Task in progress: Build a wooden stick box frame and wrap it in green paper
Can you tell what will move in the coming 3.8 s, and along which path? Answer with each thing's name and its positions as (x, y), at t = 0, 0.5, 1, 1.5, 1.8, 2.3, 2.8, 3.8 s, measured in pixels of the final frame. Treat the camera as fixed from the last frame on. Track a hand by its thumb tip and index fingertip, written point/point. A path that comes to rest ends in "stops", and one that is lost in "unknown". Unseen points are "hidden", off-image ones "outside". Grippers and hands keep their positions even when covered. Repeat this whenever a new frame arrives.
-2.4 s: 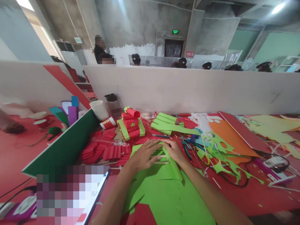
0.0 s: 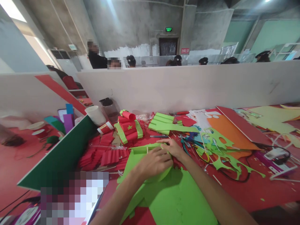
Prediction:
left hand: (169, 163)/(170, 164) (175, 182)/(175, 165) (174, 172)/(175, 173) (169, 175)/(177, 158) (159, 163)/(173, 150) (167, 165)/(169, 166) (151, 157)/(153, 143) (163, 163)/(163, 145)
right hand: (161, 145)/(157, 141) (161, 145)/(157, 142) (162, 145)/(157, 141) (162, 145)/(157, 142) (161, 146)/(157, 141) (162, 146)/(157, 142) (162, 147)/(157, 143) (161, 185)/(155, 182)

